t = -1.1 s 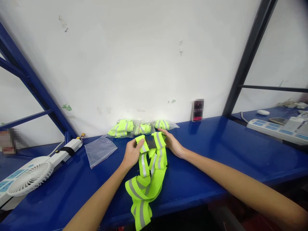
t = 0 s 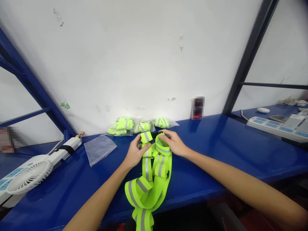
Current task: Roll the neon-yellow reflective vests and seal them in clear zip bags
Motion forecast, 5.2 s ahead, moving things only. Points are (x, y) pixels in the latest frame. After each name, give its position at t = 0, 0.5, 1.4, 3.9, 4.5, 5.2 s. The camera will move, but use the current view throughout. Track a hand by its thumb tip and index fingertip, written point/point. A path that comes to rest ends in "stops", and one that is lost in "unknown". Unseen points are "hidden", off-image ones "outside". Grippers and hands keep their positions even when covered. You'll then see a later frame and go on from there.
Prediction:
neon-yellow reflective strap vest: (151, 175) (155, 176) (161, 171) (149, 80) (147, 110) (139, 122)
left hand: (150, 144)/(148, 134) (141, 138)/(143, 129) (144, 141)/(139, 133) (111, 36)/(118, 48) (141, 88)/(141, 84) (133, 98)/(133, 94)
right hand: (159, 136)/(157, 136) (161, 134)/(155, 132) (169, 125)/(165, 121) (165, 26)/(158, 26) (151, 83)/(153, 83) (147, 104)/(149, 96)

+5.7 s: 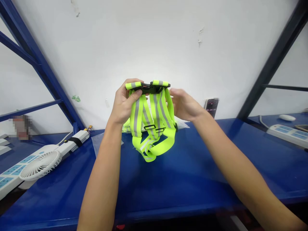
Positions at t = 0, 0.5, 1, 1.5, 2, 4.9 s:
neon-yellow reflective strap vest: (152, 117) (147, 116) (160, 111) (156, 114) (155, 116) (169, 145)
left hand: (143, 91)/(141, 84) (139, 90)/(135, 82) (149, 84)/(143, 74) (141, 80)/(150, 78) (144, 86)/(143, 81) unknown
right hand: (168, 91)/(162, 96) (168, 99)/(166, 101) (172, 92)/(175, 93) (171, 83)/(176, 88) (165, 91)/(170, 95) (178, 123)/(184, 126)

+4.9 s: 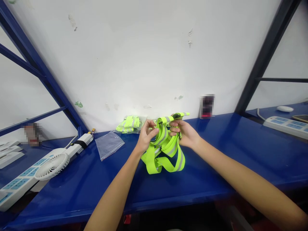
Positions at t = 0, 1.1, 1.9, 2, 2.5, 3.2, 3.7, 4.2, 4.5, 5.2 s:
neon-yellow reflective strap vest: (165, 142) (171, 141) (170, 139) (170, 140) (169, 139) (168, 143) (169, 142) (167, 147) stops
right hand: (172, 121)/(177, 124) (180, 112)/(182, 111) (179, 113)/(182, 111) (180, 113)/(183, 110) (174, 114)/(175, 118) (170, 118)/(170, 122) (173, 116)/(174, 116) (168, 129)/(165, 121) (175, 127)/(171, 125) (171, 130)/(169, 120)

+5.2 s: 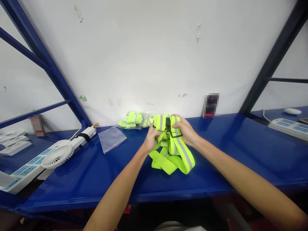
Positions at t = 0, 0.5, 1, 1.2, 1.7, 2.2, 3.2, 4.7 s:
neon-yellow reflective strap vest: (170, 142) (169, 138) (168, 140) (169, 140) (167, 140) (169, 141) (169, 140) (176, 101)
left hand: (162, 129)/(162, 118) (161, 122)/(158, 115) (163, 125)/(158, 116) (165, 125)/(163, 118) (163, 123)/(160, 119) (161, 121)/(158, 118) (161, 125)/(161, 124) (166, 119)/(155, 109)
right hand: (173, 127)/(173, 117) (171, 121)/(170, 115) (171, 120)/(169, 114) (171, 120)/(170, 112) (171, 122)/(171, 116) (169, 123)/(167, 117) (167, 127)/(167, 118) (184, 78)/(190, 78)

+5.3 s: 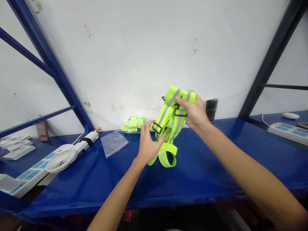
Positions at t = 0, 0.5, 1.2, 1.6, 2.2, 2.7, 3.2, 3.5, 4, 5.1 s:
neon-yellow reflective strap vest: (171, 121) (168, 121) (169, 126) (168, 135) (170, 143) (171, 150) (170, 153) (169, 147) (170, 153) (172, 153)
left hand: (165, 135)/(156, 122) (173, 131)/(168, 132) (172, 139)/(165, 138) (167, 124)/(171, 118) (173, 137)/(171, 130) (174, 141)/(172, 132) (171, 136)/(171, 134) (168, 136)/(166, 131) (167, 135)/(166, 132) (165, 136)/(165, 135)
right hand: (175, 98)/(183, 97) (171, 104)/(176, 103) (176, 108)/(179, 105) (173, 116)/(177, 113) (167, 129)/(169, 124) (169, 137)/(166, 132) (172, 145)/(170, 135) (171, 136)/(169, 132) (172, 136)/(169, 127) (170, 139)/(167, 135)

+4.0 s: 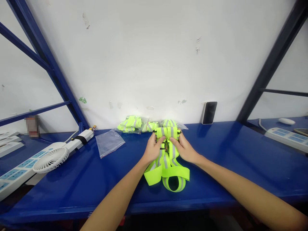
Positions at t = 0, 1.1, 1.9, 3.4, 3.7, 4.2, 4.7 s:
neon-yellow reflective strap vest: (167, 155) (169, 156) (168, 156) (169, 147) (170, 144) (167, 144) (166, 148)
right hand: (171, 138)/(168, 129) (168, 142)/(165, 137) (168, 141)/(162, 134) (173, 135)/(170, 127) (173, 136)/(172, 123) (171, 139)/(169, 130) (174, 134)/(168, 132)

